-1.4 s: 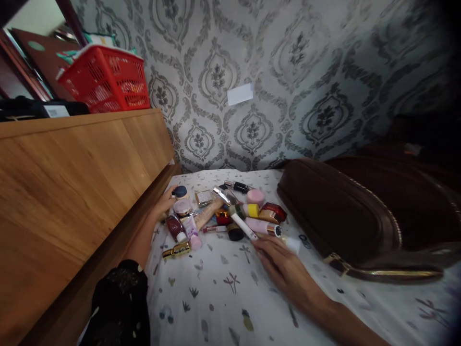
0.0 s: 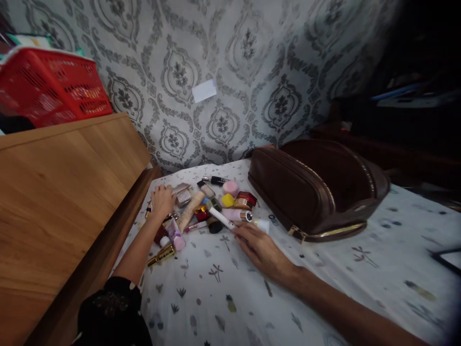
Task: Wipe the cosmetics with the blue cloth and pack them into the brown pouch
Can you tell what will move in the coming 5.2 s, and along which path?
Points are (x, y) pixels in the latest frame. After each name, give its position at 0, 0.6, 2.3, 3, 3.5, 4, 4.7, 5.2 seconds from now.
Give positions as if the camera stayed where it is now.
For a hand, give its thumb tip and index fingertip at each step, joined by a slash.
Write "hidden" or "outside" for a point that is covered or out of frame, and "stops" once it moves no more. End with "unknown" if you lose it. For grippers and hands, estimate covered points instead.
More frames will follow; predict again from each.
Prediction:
blue cloth: hidden hidden hidden (219, 230) (211, 217) (206, 212) (245, 231) (241, 231)
red jar with rose-gold lid: (245, 201) (245, 201) (237, 242) (246, 233) (255, 227) (262, 225) (259, 233) (254, 236)
slim white cosmetic stick: (222, 218) (228, 224) (218, 296) stops
left hand: (177, 193)/(175, 192) (228, 225)/(225, 211) unknown
right hand: (239, 237)/(229, 235) (247, 236)/(236, 231) (239, 232)/(236, 223) (250, 226)/(245, 216) (261, 216)/(256, 217) (274, 211)/(264, 217) (250, 246)/(248, 231) (251, 241)/(244, 225)

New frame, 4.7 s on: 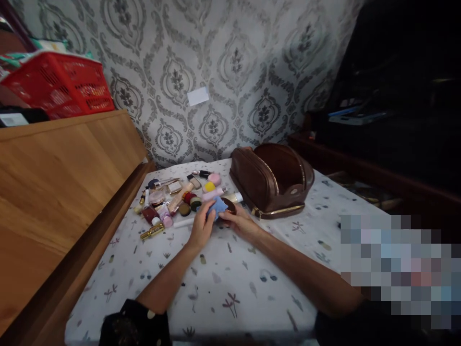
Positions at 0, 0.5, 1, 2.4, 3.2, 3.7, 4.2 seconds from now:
blue cloth: (218, 207) (216, 207) (216, 216) (215, 218) (210, 218) (204, 218) (207, 224)
red jar with rose-gold lid: (228, 208) (225, 210) (223, 221) (221, 222) (221, 216) (222, 213) (218, 221)
left hand: (214, 209)/(218, 201) (212, 212)/(216, 203) (221, 221)/(218, 203) (217, 217)/(219, 210) (217, 227)/(212, 203) (205, 216)/(207, 210) (210, 213)/(210, 213)
right hand: (219, 214)/(221, 207) (220, 211)/(219, 203) (214, 229)/(215, 213) (218, 231)/(215, 201) (215, 225)/(218, 202) (215, 220)/(218, 206) (214, 230)/(211, 211)

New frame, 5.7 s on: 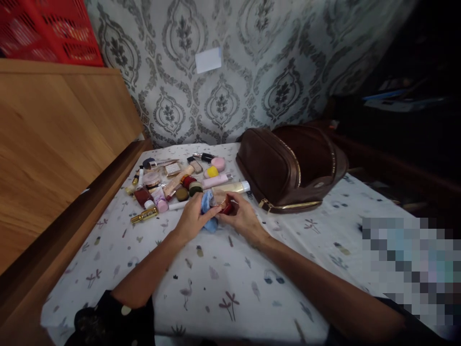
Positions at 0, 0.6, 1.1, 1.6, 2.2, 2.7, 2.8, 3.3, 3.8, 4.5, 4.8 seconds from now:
blue cloth: (209, 210) (208, 210) (211, 206) (207, 213) (212, 216) (208, 214) (208, 212) (211, 211) (214, 213) (211, 213) (220, 212)
left hand: (219, 205)/(213, 200) (215, 200)/(212, 192) (220, 206)/(216, 190) (211, 197)/(201, 205) (219, 206)/(219, 194) (214, 201)/(206, 194) (214, 201)/(204, 192) (216, 205)/(218, 195) (216, 205)/(220, 195) (214, 203)/(215, 195) (214, 210)/(228, 197)
right hand: (214, 213)/(221, 195) (221, 204)/(216, 199) (230, 193)/(221, 200) (227, 198)/(220, 198) (228, 195)/(219, 204) (230, 195)/(223, 201) (227, 197)/(222, 202) (228, 199)/(221, 200) (226, 193)/(224, 202) (226, 196)/(220, 198) (228, 191)/(227, 201)

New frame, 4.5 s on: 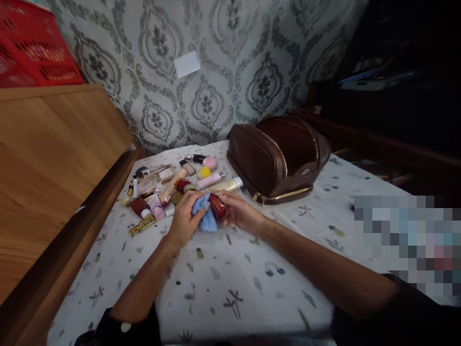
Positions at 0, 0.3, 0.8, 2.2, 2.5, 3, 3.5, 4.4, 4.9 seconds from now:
blue cloth: (205, 214) (213, 213) (209, 214) (209, 207) (216, 208) (206, 214) stops
red jar with rose-gold lid: (218, 207) (222, 207) (219, 207) (222, 193) (226, 190) (223, 197) (218, 197) (220, 204) (216, 216)
left hand: (207, 204)/(207, 197) (208, 212)/(218, 197) (206, 208)/(216, 197) (205, 209)/(208, 188) (211, 215)/(223, 199) (205, 202)/(210, 196) (203, 202)/(206, 194) (211, 207)/(209, 198) (207, 203)/(210, 201)
right hand: (217, 196)/(213, 198) (219, 190)/(220, 200) (217, 195)/(211, 192) (226, 185)/(220, 198) (228, 190)/(229, 200) (227, 182)/(219, 197) (221, 192)/(220, 185) (214, 215)/(217, 176) (215, 228)/(203, 191)

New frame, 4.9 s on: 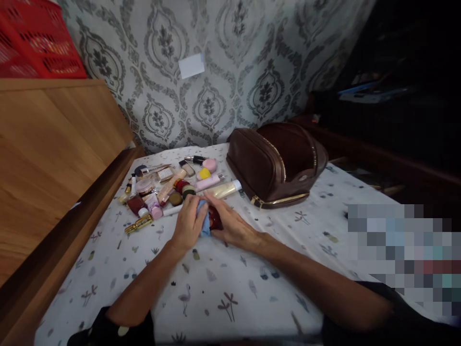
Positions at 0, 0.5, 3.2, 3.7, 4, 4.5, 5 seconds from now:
blue cloth: (204, 217) (199, 219) (215, 218) (215, 218) (211, 220) (205, 224) (198, 227)
red jar with rose-gold lid: (215, 217) (214, 203) hidden hidden hidden hidden hidden
cream tube with white cap: (224, 190) (224, 190) (224, 190) (224, 190) (224, 190) (224, 190) (207, 195)
left hand: (206, 204)/(209, 203) (197, 199)/(199, 200) (252, 160)/(265, 158) (253, 160)/(269, 153) (249, 173)/(267, 145) (216, 220)/(212, 206) (210, 230)/(208, 210)
right hand: (213, 230)/(203, 192) (207, 218)/(209, 191) unknown

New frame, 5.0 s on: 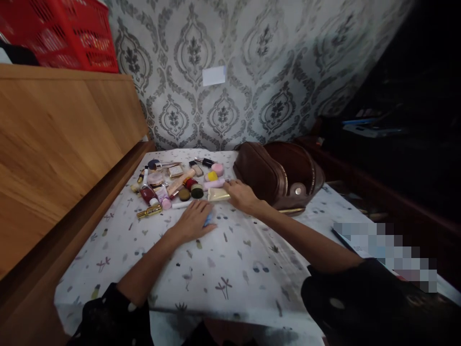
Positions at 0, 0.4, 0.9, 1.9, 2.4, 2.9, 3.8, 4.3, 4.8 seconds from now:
blue cloth: (207, 220) (197, 207) (205, 208) (223, 200) (223, 201) (222, 207) (221, 211) (219, 207) (218, 203)
cream tube with white cap: (218, 194) (221, 202) (222, 211) (236, 207) (229, 221) (235, 220) (231, 216) (229, 219) (231, 206)
left hand: (215, 225)/(214, 208) (196, 208)/(198, 206) (207, 207)/(210, 201) (217, 199)/(211, 191) (224, 196)/(219, 197) (224, 202)/(221, 201) (215, 194)/(210, 202) unknown
right hand: (231, 195)/(225, 190) (224, 208)/(229, 199) (224, 212)/(230, 201) (239, 200)/(230, 195) (232, 202)/(221, 202) (229, 198)/(220, 211) (234, 208)/(224, 220) (233, 215)/(224, 213) (238, 202)/(226, 205)

